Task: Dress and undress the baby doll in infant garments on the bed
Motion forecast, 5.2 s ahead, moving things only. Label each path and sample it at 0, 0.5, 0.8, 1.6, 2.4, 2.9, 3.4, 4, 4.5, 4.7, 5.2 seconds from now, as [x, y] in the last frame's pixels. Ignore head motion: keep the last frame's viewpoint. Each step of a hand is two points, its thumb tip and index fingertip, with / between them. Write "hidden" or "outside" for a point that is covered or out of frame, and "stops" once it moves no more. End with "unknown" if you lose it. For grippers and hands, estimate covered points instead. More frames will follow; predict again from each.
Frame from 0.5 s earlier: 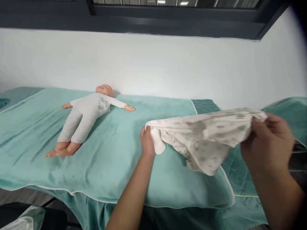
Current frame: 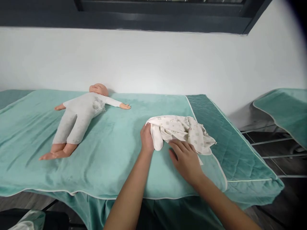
white patterned baby shirt: [175, 128] [166, 125] [163, 132] [168, 132] [171, 132] [173, 132] [159, 135] [144, 150] [147, 150] [143, 134] [144, 130]
white patterned baby pants: [199, 139] [193, 134] [192, 152] hidden [225, 132] [232, 135] outside stops
left hand: [150, 123]/[154, 124] [145, 122]/[152, 120] [139, 122]/[152, 120] [139, 121]/[150, 118] unknown
right hand: [174, 149]/[170, 142] [168, 135]/[167, 129] [190, 138]/[189, 137] unknown

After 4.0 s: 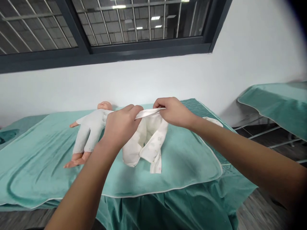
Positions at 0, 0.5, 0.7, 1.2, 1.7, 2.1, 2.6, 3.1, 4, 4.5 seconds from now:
white patterned baby shirt: [148, 137] [150, 138] [146, 129] [145, 125] [158, 130] [164, 148] [164, 126] [163, 123] [157, 140] [158, 139]
left hand: [139, 116]/[141, 113] [142, 113]/[143, 112] [122, 112]/[127, 107] [104, 94]/[104, 94] [199, 140]/[208, 136] [158, 126]/[159, 123] [150, 105]/[155, 101] [120, 105]/[128, 97] [141, 126]/[142, 125] [147, 127]/[145, 119]
right hand: [163, 113]/[155, 114] [167, 118]/[162, 120] [179, 111]/[171, 111] [177, 120]/[174, 119] [145, 184]/[140, 176] [173, 131]/[169, 128] [176, 103]/[180, 104] [198, 97]/[190, 97] [167, 124]/[164, 122] [162, 126]/[163, 120]

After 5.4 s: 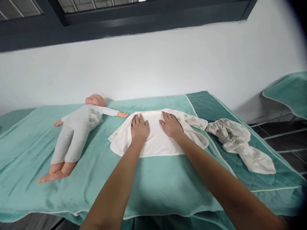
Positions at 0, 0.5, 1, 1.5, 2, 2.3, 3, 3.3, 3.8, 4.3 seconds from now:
white patterned baby shirt: [156, 135] [155, 136] [155, 136] [155, 136] [155, 136] [159, 141] [163, 135] [155, 136] stops
left hand: [146, 121]/[140, 115] [146, 121]/[140, 116] [145, 123]/[140, 118] [145, 126]/[144, 123] [110, 143]/[108, 143] [105, 136]/[105, 137] [104, 129]/[102, 125] [104, 130]/[106, 127] stops
right hand: [161, 120]/[163, 112] [161, 120]/[163, 114] [164, 120]/[163, 116] [163, 122]/[162, 117] [156, 128]/[154, 124] [141, 127]/[139, 123] [135, 143]/[134, 133] [173, 128]/[168, 127] [200, 120]/[200, 119] [203, 119]/[200, 116]

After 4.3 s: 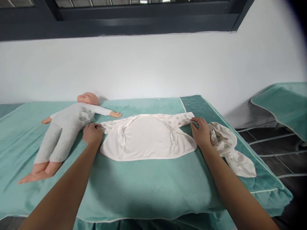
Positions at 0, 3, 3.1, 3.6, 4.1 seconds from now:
baby doll: [70, 119] [148, 130] [148, 129] [149, 132] [152, 123]
white patterned baby shirt: [148, 137] [121, 144] [121, 144] [117, 144] [130, 143]
left hand: [97, 128]/[99, 127] [147, 134]/[147, 128] [146, 134]/[145, 129] [135, 133]/[135, 135] [119, 127]/[120, 127]
right hand: [193, 123]/[191, 120] [150, 103]/[161, 94] [151, 103]/[160, 96] [125, 120]/[125, 115] [123, 123]/[126, 117]

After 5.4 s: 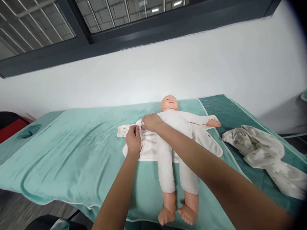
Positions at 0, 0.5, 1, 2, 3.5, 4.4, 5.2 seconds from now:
baby doll: [174, 125] [172, 126] [172, 126] [172, 126] [172, 126] [159, 123] [158, 128]
white patterned baby shirt: [149, 146] [149, 144] [147, 141] [154, 129] [188, 140] [186, 141] [200, 131]
left hand: [137, 127]/[138, 127] [140, 129]/[136, 126] [151, 116]/[151, 117] [152, 139]/[148, 132] [190, 113]/[188, 109] [181, 116]/[182, 111] [183, 121]/[184, 118]
right hand: [141, 125]/[144, 122] [187, 118]/[186, 116] [182, 122]/[180, 114] [177, 127]/[175, 118] [219, 115]/[219, 108] [195, 123]/[200, 127] [225, 108]/[216, 113]

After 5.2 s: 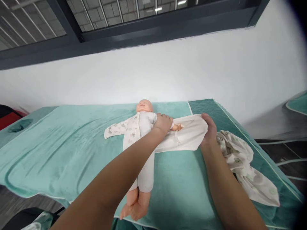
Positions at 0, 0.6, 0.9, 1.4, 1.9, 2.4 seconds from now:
baby doll: [143, 130] [143, 136] stops
white patterned baby shirt: [180, 135] [165, 140] [149, 133] [142, 134] stops
left hand: [167, 125]/[169, 122] [165, 120]/[168, 120] [147, 114]/[152, 114] [125, 129]/[127, 128] [126, 140]/[130, 138] [125, 141]/[129, 139]
right hand: [202, 115]/[196, 119] [173, 133]/[169, 125] [173, 139]/[165, 132] [171, 149]/[162, 140] [153, 155]/[152, 148] [142, 155]/[143, 159]

